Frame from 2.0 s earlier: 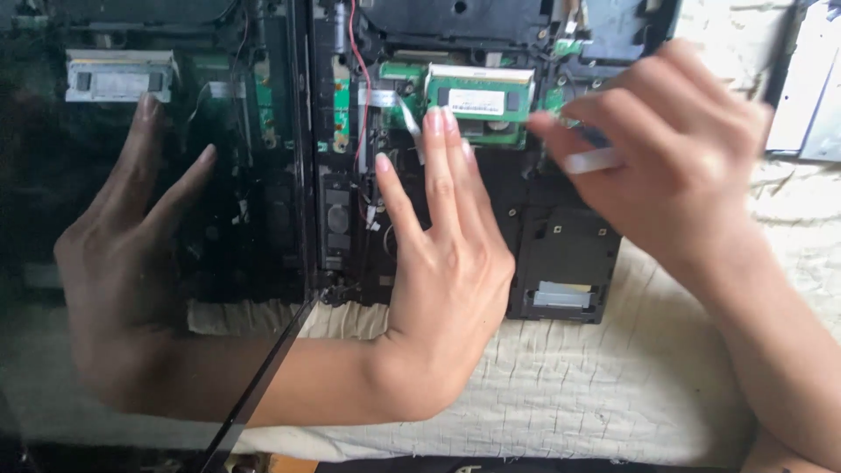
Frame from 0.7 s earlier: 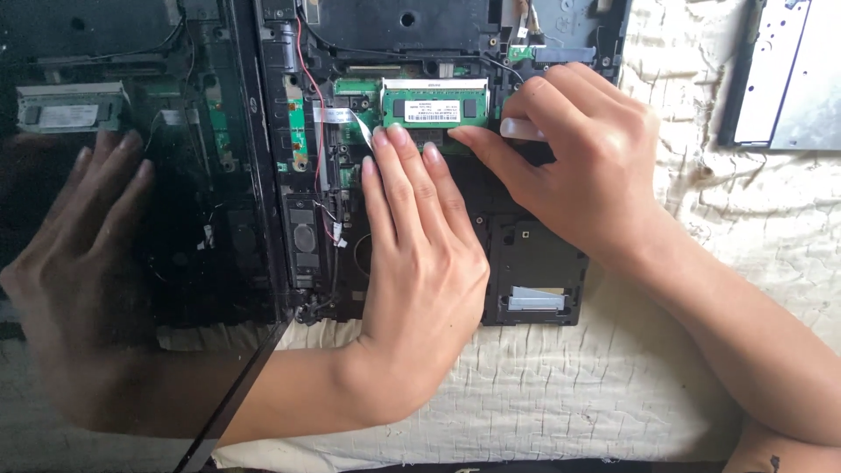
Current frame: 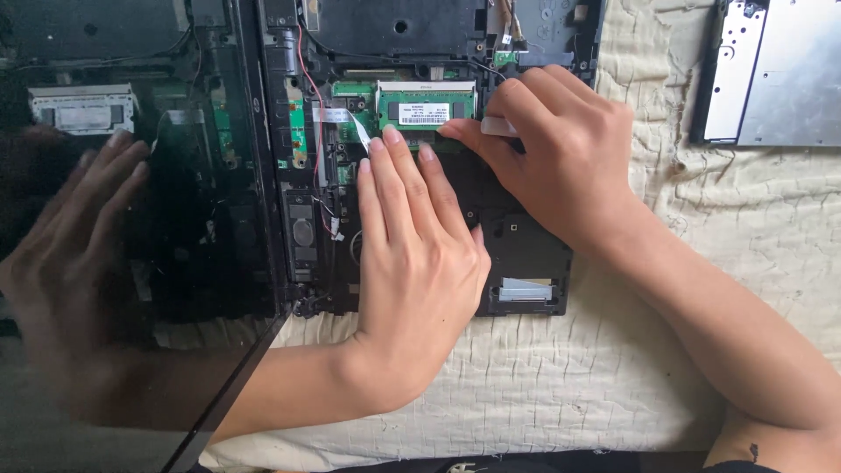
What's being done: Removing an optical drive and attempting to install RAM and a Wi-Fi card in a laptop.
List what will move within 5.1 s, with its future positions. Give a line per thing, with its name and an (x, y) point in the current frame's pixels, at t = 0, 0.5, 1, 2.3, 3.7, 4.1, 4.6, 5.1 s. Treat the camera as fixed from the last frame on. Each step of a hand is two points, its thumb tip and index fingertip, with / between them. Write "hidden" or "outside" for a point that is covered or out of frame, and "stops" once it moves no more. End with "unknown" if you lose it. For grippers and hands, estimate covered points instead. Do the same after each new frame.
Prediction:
white-handled screwdriver: (499, 127) (489, 173) (493, 169) (500, 170) stops
left hand: (470, 224)/(418, 154) (445, 202)/(428, 151) (456, 210)/(428, 159) (542, 235)/(487, 124) (537, 233)/(512, 128) stops
right hand: (450, 115)/(506, 128) (455, 134)/(462, 137) (460, 127)/(461, 131) (456, 134)/(449, 117) (456, 132)/(461, 125) stops

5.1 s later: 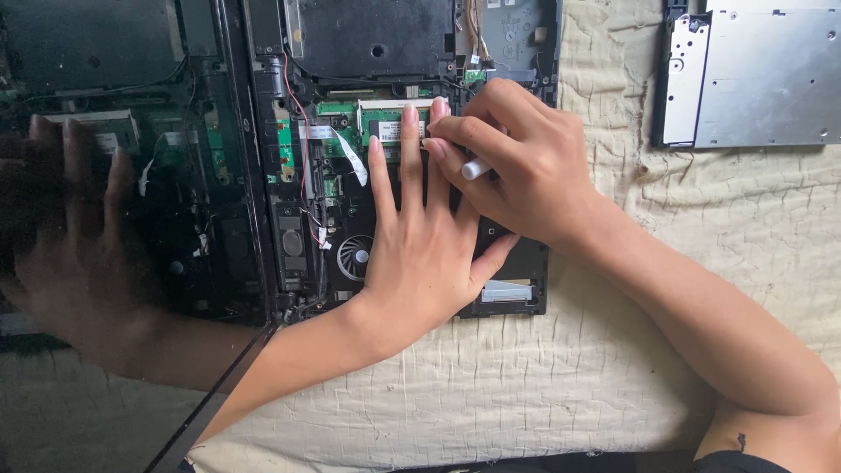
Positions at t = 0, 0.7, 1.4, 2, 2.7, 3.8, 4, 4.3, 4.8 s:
white-handled screwdriver: (478, 167) (616, 56) (613, 102) (611, 128) (652, 62) (600, 170) (593, 184) (616, 99) (517, 124)
small Wi-Fi card: hidden (572, 176) (572, 176) (571, 173) (520, 95) (568, 151) stops
left hand: (520, 231)/(487, 135) (523, 232)/(485, 130) (515, 220)/(486, 135) (510, 225)/(483, 136) (515, 221)/(483, 141) (510, 220)/(474, 158) (508, 219)/(462, 174) (500, 224)/(472, 170) (502, 226)/(468, 171)
right hand: (437, 137)/(441, 133) (547, 41)/(562, 71) (621, 74)/(626, 81) (587, 194)/(581, 134) (563, 70)/(567, 70) (652, 113)/(664, 56) (545, 219)/(576, 227) (603, 72)/(561, 133) (476, 112)/(480, 132)

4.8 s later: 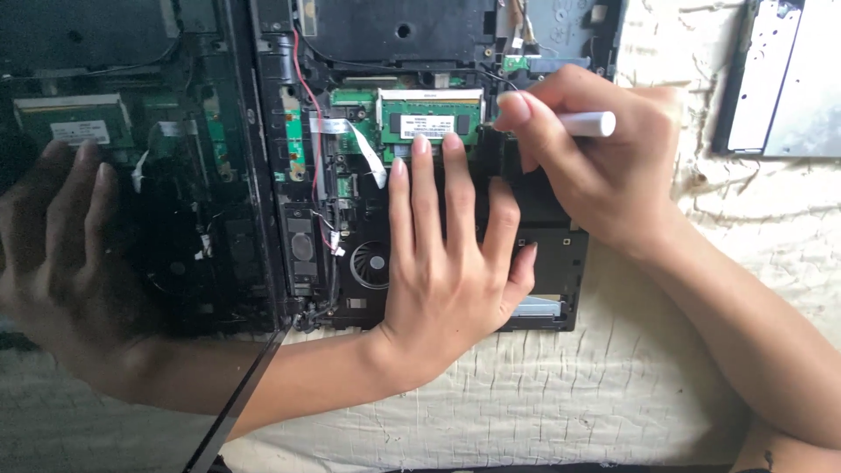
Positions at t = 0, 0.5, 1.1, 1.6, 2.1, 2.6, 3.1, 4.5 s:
white-handled screwdriver: (559, 124) (563, 105) (448, 110) (448, 110) (542, 69) (527, 66) (530, 70) (515, 46)
thin black antenna wire: (506, 81) (506, 81) (506, 81) (506, 81) (506, 81) (444, 92) (443, 93) (436, 89)
left hand: (528, 236)/(495, 173) (530, 237)/(496, 178) (528, 238)/(498, 163) (530, 235)/(497, 162) (530, 234)/(506, 156) (534, 232)/(476, 153) (533, 231)/(478, 159) (533, 239)/(466, 161)
right hand: (511, 107)/(512, 130) (499, 88)/(509, 90) (413, 109)/(427, 108) (416, 109)/(430, 108) (496, 78)/(508, 57) (474, 144)/(505, 105) (474, 138)/(504, 103) (448, 131)/(509, 99)

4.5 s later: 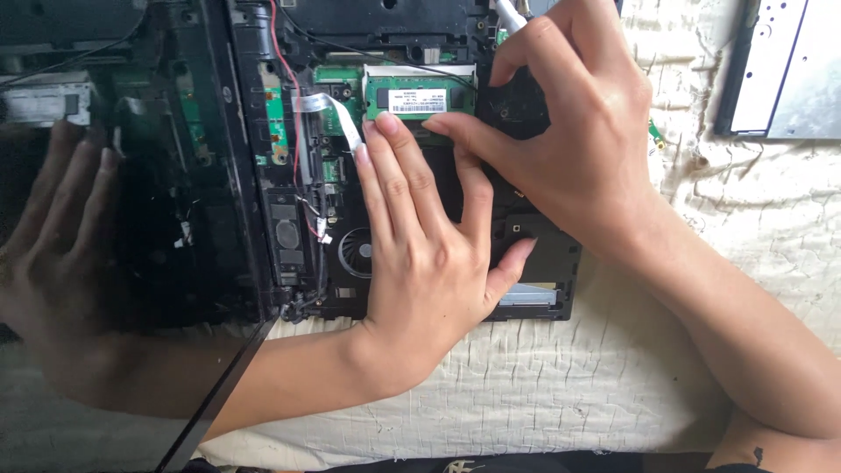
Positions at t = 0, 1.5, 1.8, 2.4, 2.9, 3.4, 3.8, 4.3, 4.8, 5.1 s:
white-handled screwdriver: (513, 22) (520, 33) (519, 30) (561, 82) (554, 96) (553, 104) (542, 105) (548, 100) (548, 105) (551, 109)
left hand: (528, 231)/(459, 148) (531, 236)/(489, 166) (530, 235)/(485, 178) (532, 232)/(485, 173) (527, 226)/(508, 142) (531, 235)/(494, 163) (530, 232)/(498, 156) (529, 232)/(511, 149) (529, 231)/(517, 141) (528, 233)/(517, 142)
right hand: (440, 115)/(506, 81) (484, 90)/(508, 85) (486, 93)/(507, 86) (516, 76)/(541, 76) (511, 74)/(539, 81) (507, 86)/(535, 98) (495, 90)/(526, 99) (501, 81)/(529, 93) (502, 86)/(529, 99) (504, 90)/(532, 104)

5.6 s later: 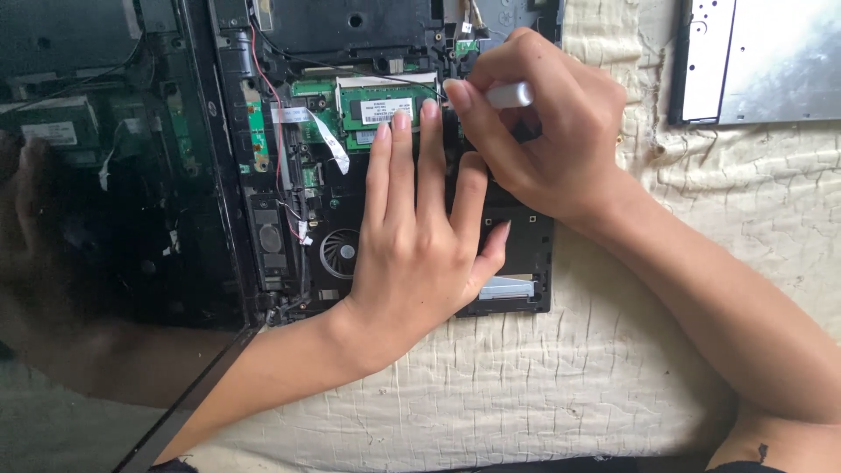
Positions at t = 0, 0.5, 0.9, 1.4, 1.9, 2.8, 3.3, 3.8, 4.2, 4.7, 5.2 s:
left hand: (500, 216)/(468, 149) (498, 215)/(474, 137) (496, 213)/(465, 137) (504, 218)/(448, 126) (500, 211)/(459, 126) (500, 217)/(429, 128) (501, 217)/(430, 132) (502, 213)/(427, 131) (503, 213)/(438, 130) (499, 213)/(454, 132) (497, 211)/(460, 131)
right hand: (457, 82)/(481, 91) (456, 80)/(480, 93) (457, 79)/(480, 92) (454, 83)/(477, 95) (457, 81)/(481, 94) (464, 80)/(486, 97) (450, 87)/(473, 99) (449, 86)/(473, 93) (447, 90)/(474, 99) stops

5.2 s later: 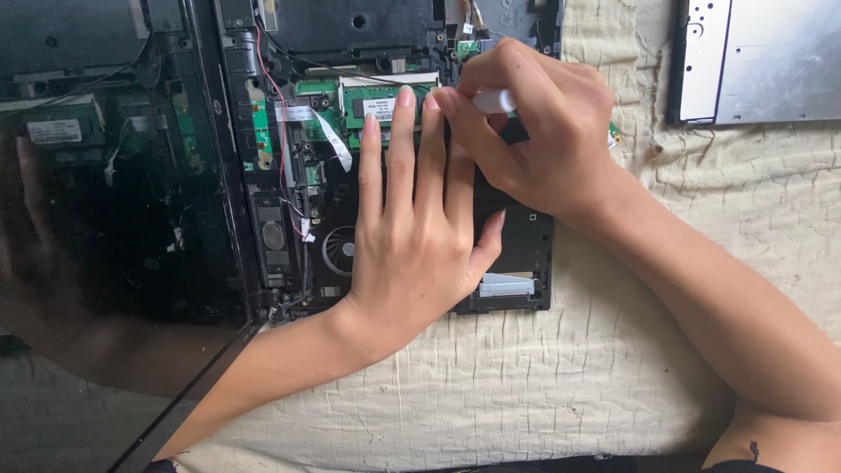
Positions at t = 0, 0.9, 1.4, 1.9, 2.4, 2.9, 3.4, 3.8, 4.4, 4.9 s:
white-handled screwdriver: (486, 101) (486, 101) (486, 101) (486, 102) (486, 102) (486, 102) (486, 102) (487, 105) (507, 75) (520, 72)
left hand: (495, 206)/(459, 125) (497, 205)/(463, 127) (497, 204)/(463, 127) (496, 207)/(461, 124) (497, 206)/(464, 126) (496, 207)/(463, 127) (497, 207)/(464, 127) (498, 206)/(464, 128) (500, 207)/(482, 117) (501, 211)/(472, 117)
right hand: (442, 89)/(469, 97) (441, 90)/(469, 99) (443, 89)/(469, 98) (443, 89)/(469, 98) (443, 91)/(469, 99) (444, 90)/(468, 100) (444, 90)/(469, 99) (445, 92)/(468, 101) (473, 68)/(485, 65) (507, 71)/(501, 67)

